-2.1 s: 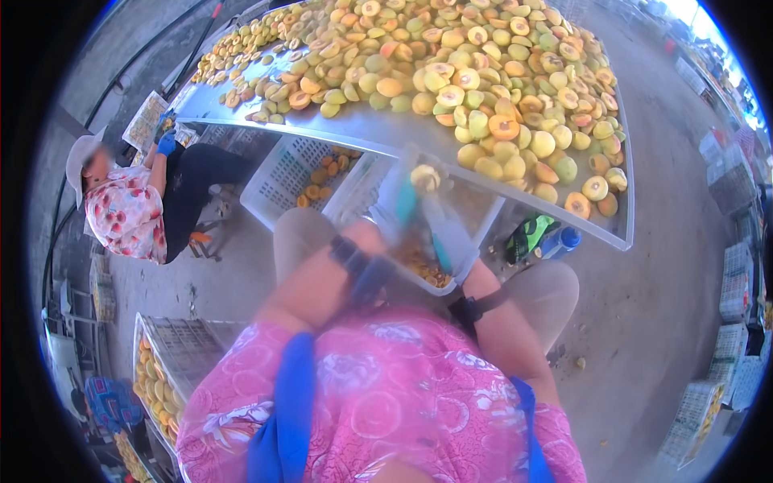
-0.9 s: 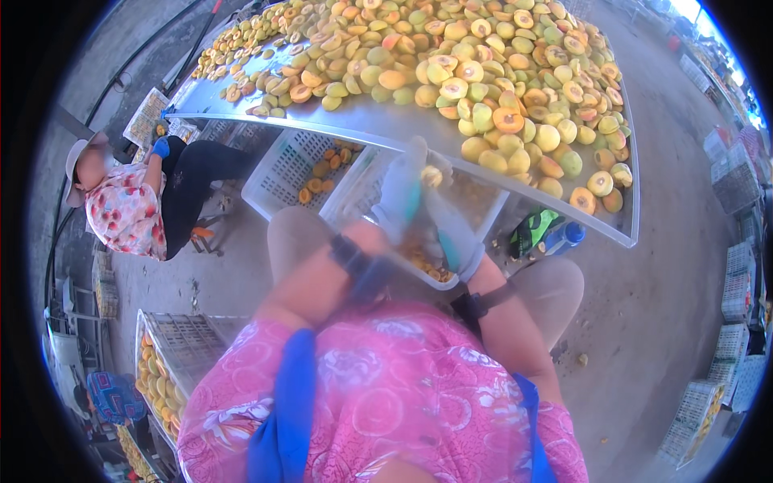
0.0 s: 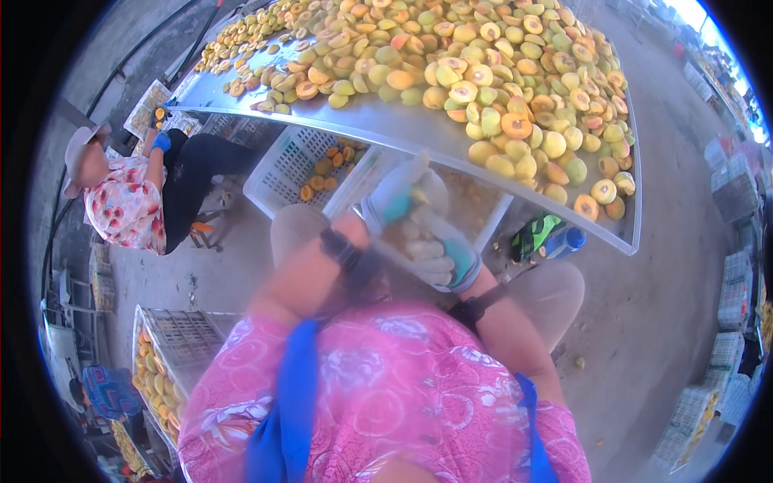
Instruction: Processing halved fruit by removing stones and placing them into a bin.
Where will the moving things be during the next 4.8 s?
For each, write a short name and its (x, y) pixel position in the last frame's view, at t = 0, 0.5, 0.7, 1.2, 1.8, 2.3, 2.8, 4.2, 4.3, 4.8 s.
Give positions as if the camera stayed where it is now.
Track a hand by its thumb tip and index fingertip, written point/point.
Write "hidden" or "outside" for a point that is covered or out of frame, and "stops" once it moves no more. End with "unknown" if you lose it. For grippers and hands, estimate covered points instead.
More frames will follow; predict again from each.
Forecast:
small pitting knife: hidden (411, 202) (425, 200) (423, 195) (449, 176) (437, 187) (429, 196) (418, 195) (421, 195) (440, 186)
yellow peach half: (419, 194) (341, 154) hidden hidden hidden hidden hidden hidden hidden hidden
orange-fleshed peach half: (463, 92) (463, 92) (463, 92) (433, 86) (430, 166) (432, 179) (435, 184) hidden hidden hidden
yellow peach half: hidden hidden hidden hidden (434, 128) (434, 128) (434, 128) (434, 128) (435, 126) (430, 147)
left hand: (422, 161)/(437, 191) (343, 135)/(346, 132) (407, 97)/(396, 89) (439, 84)/(426, 83) (430, 158)/(434, 148) (423, 165)/(433, 163) (418, 149)/(441, 168) (426, 128)/(411, 110) (437, 131)/(423, 114) (429, 148)/(435, 137)
right hand: (427, 212)/(419, 234) (424, 208)/(416, 223) (432, 206)/(419, 219) (430, 200)/(416, 218) (442, 188)/(424, 202) (437, 192)/(425, 204) (429, 202)/(417, 216) (431, 202)/(418, 220) (432, 203)/(418, 220) (448, 191)/(436, 200)

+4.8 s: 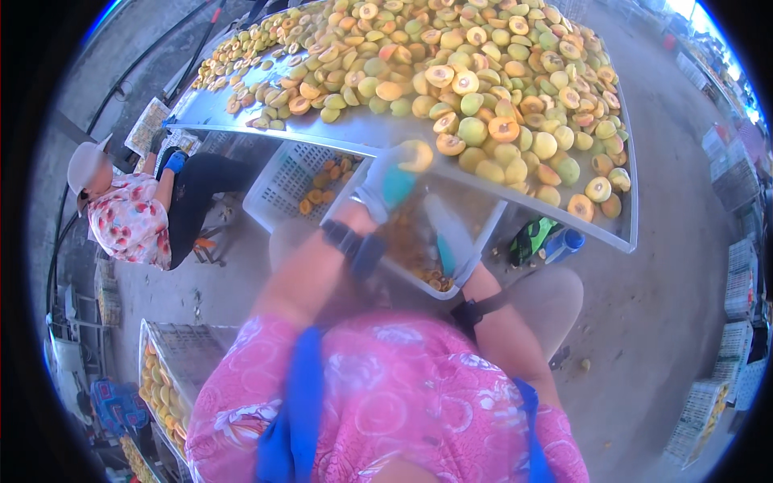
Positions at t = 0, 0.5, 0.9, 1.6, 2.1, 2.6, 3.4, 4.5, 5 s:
small pitting knife: (426, 193) (435, 194) (426, 205) hidden hidden (414, 210) (435, 194) (435, 200) (427, 204)
yellow peach half: (414, 156) (428, 190) (427, 193) (418, 204) (398, 202) hidden hidden hidden hidden
orange-fleshed peach half: (451, 144) (451, 144) (451, 144) (451, 144) (451, 144) (451, 144) (429, 164) (436, 189) (429, 193)
left hand: (415, 156)/(421, 145) (420, 174)/(435, 172) (416, 164)/(434, 179) (413, 164)/(428, 202) (386, 166)/(408, 194) (387, 149)/(379, 129) (424, 155)/(435, 150) (428, 171)/(444, 168) (413, 155)/(440, 179)
right hand: (434, 198)/(423, 208) (434, 203)/(422, 212) (428, 211)/(418, 223) (420, 220)/(416, 237) (407, 218)/(403, 238) (424, 213)/(411, 232) (440, 202)/(429, 214) (440, 205)/(427, 219) (434, 210)/(423, 226)

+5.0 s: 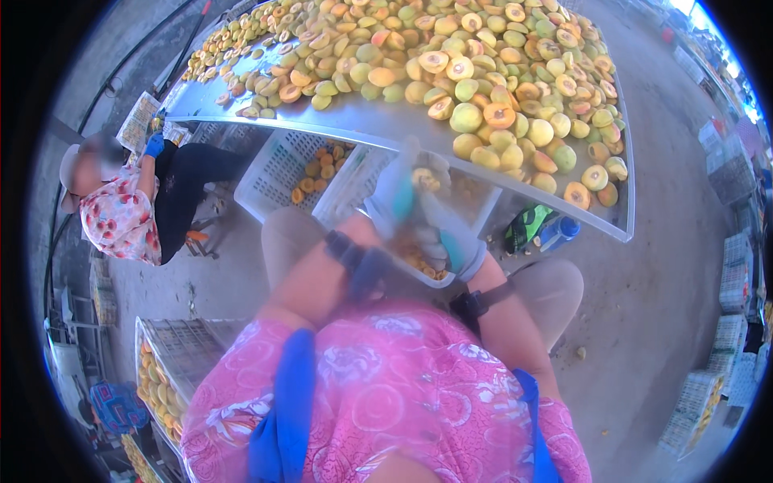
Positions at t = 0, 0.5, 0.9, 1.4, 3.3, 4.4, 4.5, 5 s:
small pitting knife: (424, 191) (409, 196) (396, 201) (427, 201) hidden hidden hidden (404, 204)
orange-fleshed peach half: (425, 180) (416, 190) (370, 173) hidden hidden hidden hidden hidden
yellow peach half: (441, 109) (441, 109) (441, 109) (468, 118) (400, 193) (401, 196) (401, 197) hidden
left hand: (409, 141)/(437, 166) (420, 160)/(432, 192) (361, 141)/(380, 153) (459, 136)/(481, 115) (398, 160)/(418, 179) (393, 162)/(411, 198) (391, 161)/(413, 189) (316, 121)/(324, 120)
right hand: (430, 198)/(420, 214) (418, 206)/(411, 230) (409, 207)/(405, 228) (433, 202)/(419, 218) (399, 215)/(413, 211) (387, 212)/(385, 237) (386, 212)/(382, 236) (411, 207)/(402, 228)

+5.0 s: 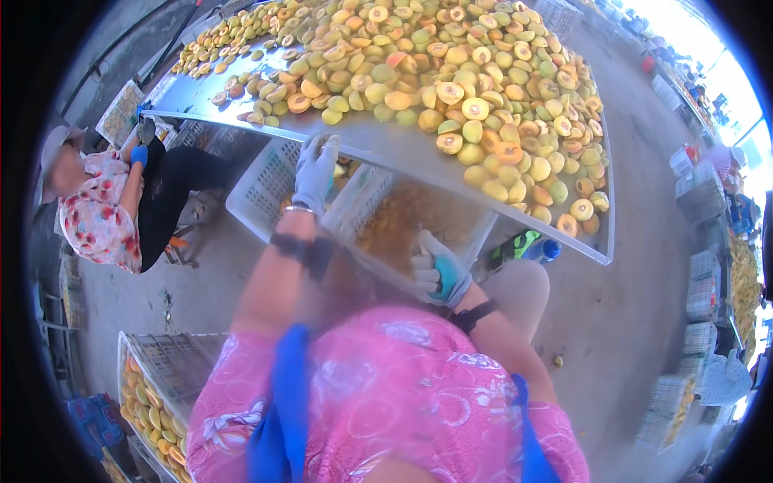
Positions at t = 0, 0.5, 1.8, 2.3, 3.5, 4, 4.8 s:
small pitting knife: (422, 229) hidden (427, 205) (425, 209) (411, 229) (418, 219) (430, 203)
yellow-orange peach half: (449, 142) (453, 139) (423, 194) (425, 196) (327, 164) hidden hidden
large orange peach half: hidden hidden (426, 121) (426, 121) (426, 121) (428, 108) (423, 174)
left hand: (337, 138)/(342, 137) (464, 150)/(433, 114) (419, 177)/(432, 179) (417, 168)/(437, 181) (330, 140)/(339, 145) (434, 138)/(436, 121) (412, 159)/(423, 159)
right hand: (428, 232)/(420, 252) (433, 231)/(419, 249) (430, 206)/(420, 219) (426, 212)/(417, 228) (424, 236)/(413, 255) (431, 250)/(411, 251) (438, 204)/(425, 219)

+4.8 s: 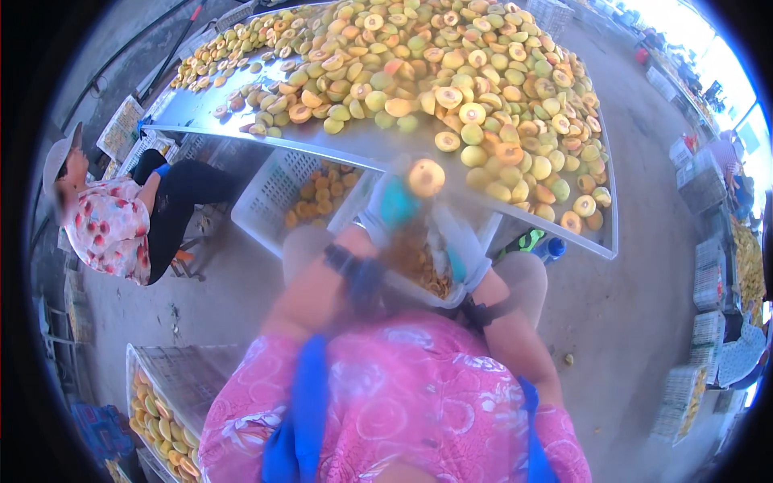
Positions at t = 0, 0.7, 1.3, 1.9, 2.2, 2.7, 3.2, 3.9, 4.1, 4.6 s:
small pitting knife: (434, 205) (428, 203) hidden hidden hidden (423, 225) hidden hidden hidden (589, 266)
large orange peach half: (425, 178) (426, 191) (422, 201) (414, 217) (406, 216) (332, 182) hidden hidden hidden hidden
yellow peach half: (447, 141) (447, 141) (447, 141) (447, 141) (447, 141) (447, 141) (447, 141) (449, 151) (446, 152) (403, 171)
left hand: (414, 163)/(424, 163) (416, 180)/(430, 174) (412, 163)/(436, 186) (419, 178)/(429, 210) (396, 179)/(415, 199) (311, 158)/(335, 160) (315, 153)/(311, 147) (454, 160)/(443, 137) (452, 156)/(452, 150) (395, 164)/(398, 155)
right hand: (442, 206)/(429, 222) (428, 209)/(418, 224) (421, 218)/(410, 232) (414, 232)/(409, 251) (407, 233)/(401, 251) (434, 234)/(429, 253) (485, 223)/(480, 238) (478, 229)/(471, 242) (467, 230)/(457, 243) (586, 277)/(568, 276)

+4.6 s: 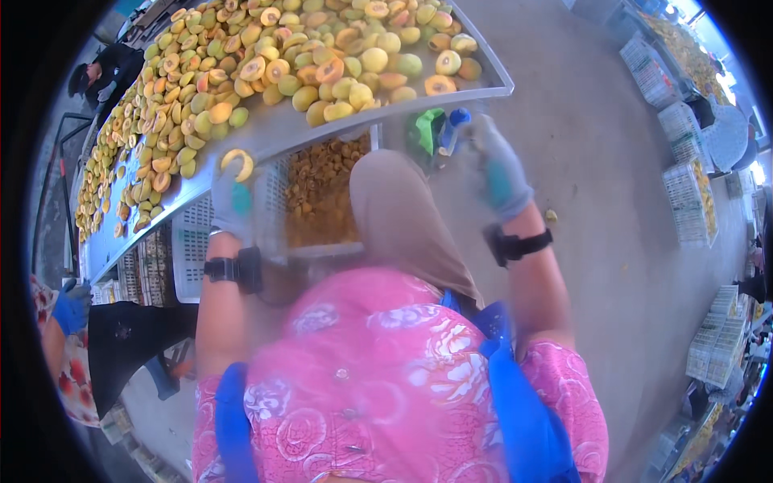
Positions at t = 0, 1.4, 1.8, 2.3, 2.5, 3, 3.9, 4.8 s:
small pitting knife: (478, 115) (297, 168) (283, 179) hidden hidden hidden (306, 199) (305, 197)
yellow peach half: (237, 165) (267, 175) (254, 179) (243, 191) (242, 192) (247, 203) hidden hidden
left hand: (236, 163)/(236, 152) (270, 160)/(288, 142) (250, 152)/(280, 148) (236, 160)/(270, 157) (234, 164)/(273, 164) (240, 166)/(284, 186) (210, 163)/(204, 151) (260, 126)/(255, 125)
right hand: (481, 128)/(462, 140) (298, 172)/(296, 182) (284, 180)/(285, 199) (281, 188)/(288, 215) (278, 195)/(287, 217) (283, 201)/(293, 225) (307, 197)/(312, 220) (303, 197)/(309, 219)

